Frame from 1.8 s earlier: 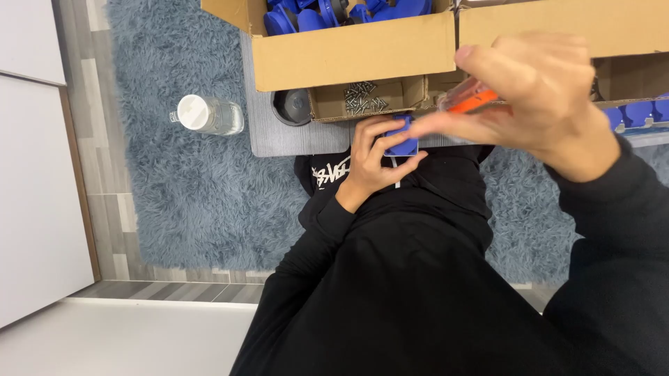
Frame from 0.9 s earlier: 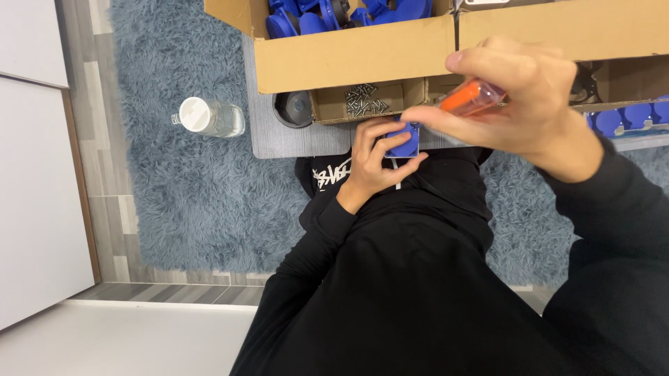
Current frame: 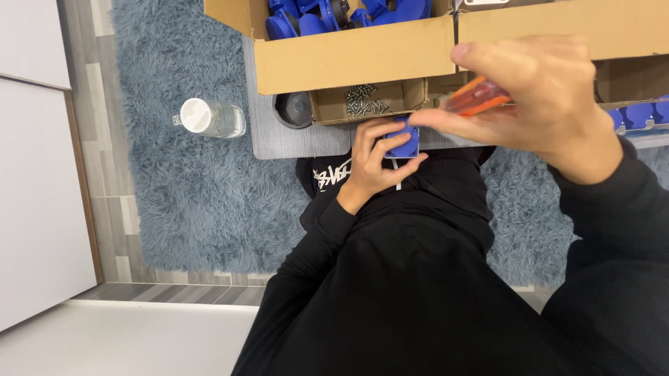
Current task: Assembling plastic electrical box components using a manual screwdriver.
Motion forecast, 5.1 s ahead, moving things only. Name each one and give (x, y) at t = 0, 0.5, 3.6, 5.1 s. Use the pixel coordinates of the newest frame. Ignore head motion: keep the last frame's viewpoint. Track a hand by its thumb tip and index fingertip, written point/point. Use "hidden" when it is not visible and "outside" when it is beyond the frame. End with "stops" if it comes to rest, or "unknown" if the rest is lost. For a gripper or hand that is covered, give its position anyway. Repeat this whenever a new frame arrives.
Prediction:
orange-handled screwdriver: (458, 102) (445, 117) (615, 180) (458, 99)
right hand: (417, 106)/(458, 55) (476, 139)/(450, 91) (620, 169)/(622, 153) (474, 109)/(507, 94)

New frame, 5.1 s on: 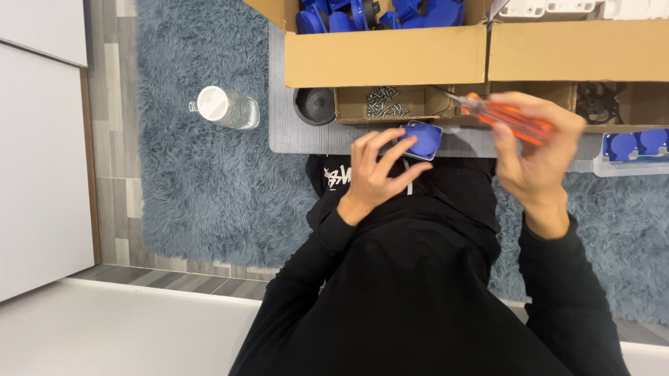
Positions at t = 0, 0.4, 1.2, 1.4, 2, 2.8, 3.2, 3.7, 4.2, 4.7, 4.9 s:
orange-handled screwdriver: (481, 110) (535, 145) (543, 160) (550, 158) (556, 132) (499, 107) (493, 112) (494, 108) (486, 123) (491, 117) (495, 118)
small metal screw: hidden (404, 103) (391, 134) (396, 140) (450, 142) (446, 134) stops
left hand: (429, 163)/(413, 137) (396, 140)/(382, 118) (391, 139)/(391, 127) (396, 144)/(399, 133) (434, 168)/(427, 139) (431, 159)/(425, 139) stops
right hand: (495, 121)/(532, 109) (595, 162)/(631, 148) (621, 179)/(654, 149) (630, 179)/(613, 143) (607, 135)/outside (490, 111)/(534, 48) (466, 125)/(524, 59) (487, 113)/(520, 56) (477, 132)/(502, 86) (478, 108)/(517, 65) (454, 107)/(516, 70)

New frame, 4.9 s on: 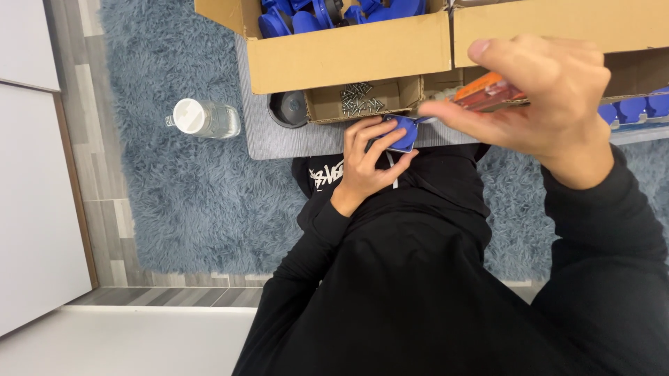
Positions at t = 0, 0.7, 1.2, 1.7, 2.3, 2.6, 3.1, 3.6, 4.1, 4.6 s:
orange-handled screwdriver: (462, 99) (459, 95) (453, 100) (455, 97) (457, 100) (457, 103) (452, 103) (453, 110) (455, 102) (456, 97)
right hand: (421, 93)/(475, 48) (431, 85)/(466, 42) (476, 111)/(462, 55) (422, 118)/(463, 45) (457, 106)/(471, 58) (422, 126)/(460, 65) (450, 110)/(469, 60) (481, 127)/(459, 86) (426, 112)/(458, 54) (441, 98)/(466, 53)

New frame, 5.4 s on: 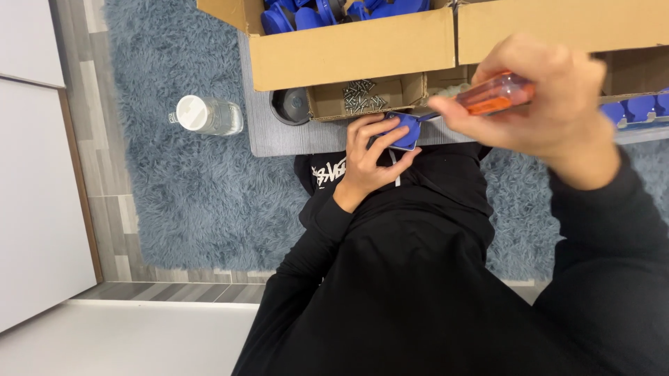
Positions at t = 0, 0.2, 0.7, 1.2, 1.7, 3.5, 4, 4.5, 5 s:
orange-handled screwdriver: (464, 101) (535, 96) (462, 203) (412, 193) (405, 192) hidden hidden hidden (440, 217)
electrical box with blue lid: (403, 132) (404, 132) (389, 139) stops
glass pitcher with white lid: (209, 115) (209, 115) (209, 115) (206, 117) (160, 101) hidden (440, 250) (430, 276) (80, 153)
left hand: (414, 146)/(404, 127) (416, 145)/(405, 128) (262, 143)/(237, 123) (240, 118)/(175, 121) (198, 103)/(104, 101) unknown
right hand: (439, 97)/(477, 75) (541, 88)/(543, 75) (456, 215)/(442, 204) (391, 197)/(388, 191) (382, 192)/(380, 188) (390, 181)/(394, 179) unknown

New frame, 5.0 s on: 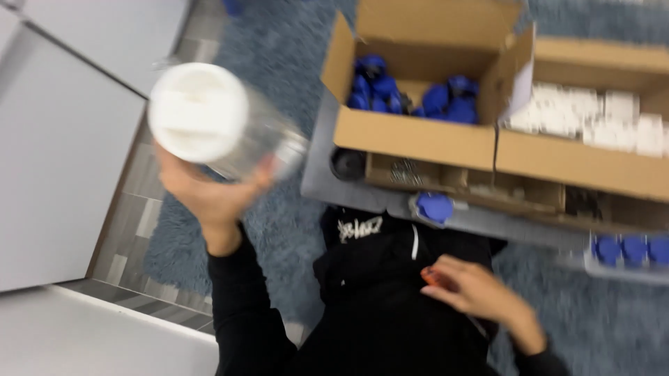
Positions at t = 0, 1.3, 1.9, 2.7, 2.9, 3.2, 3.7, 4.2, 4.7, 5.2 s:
orange-handled screwdriver: (454, 295) (468, 184) (514, 211) (527, 224) (533, 226) (541, 236) (545, 242) (545, 247) (540, 217) (527, 206)
glass pitcher with white lid: (225, 125) (270, 171) stops
small metal screw: hidden hidden (424, 159) (422, 168) (422, 171) (421, 182) (427, 202) (457, 237) (471, 213) (470, 204)
left hand: (271, 157)/(183, 102) (255, 182)/(220, 182) (371, 186)/(374, 176) (415, 172)/(416, 161) (416, 173)/(413, 165) (420, 185)/(418, 174) (427, 208)/(424, 201) (435, 230)/(448, 208) (437, 229)/(449, 207) (444, 239)/(445, 209)
right hand: (429, 290)/(434, 281) (471, 200)/(493, 186) (541, 237)/(573, 227) (574, 256)/(599, 241) (582, 258)/(605, 242) (606, 269)/(617, 250) (604, 270)/(615, 235) (586, 255)/(604, 226) (567, 229)/(632, 201) (543, 219)/(599, 186)

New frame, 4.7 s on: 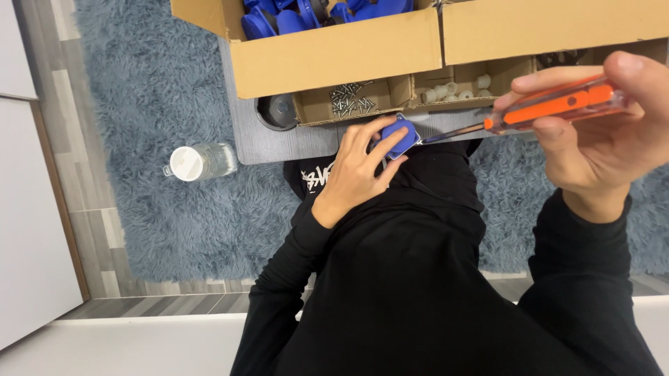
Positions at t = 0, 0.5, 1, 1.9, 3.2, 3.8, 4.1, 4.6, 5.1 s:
orange-handled screwdriver: (502, 120) (483, 111) (484, 107) (475, 107) (469, 117) (463, 123) (460, 125) (459, 125) (460, 134)
right hand: (537, 120)/(613, 65) (507, 118)/(566, 60) (467, 108)/(534, 46) (466, 104)/(511, 45) (503, 131)/(488, 75) (447, 137)/(477, 78) (504, 137)/(481, 90) (435, 129)/(473, 90) (471, 149)/(463, 115)

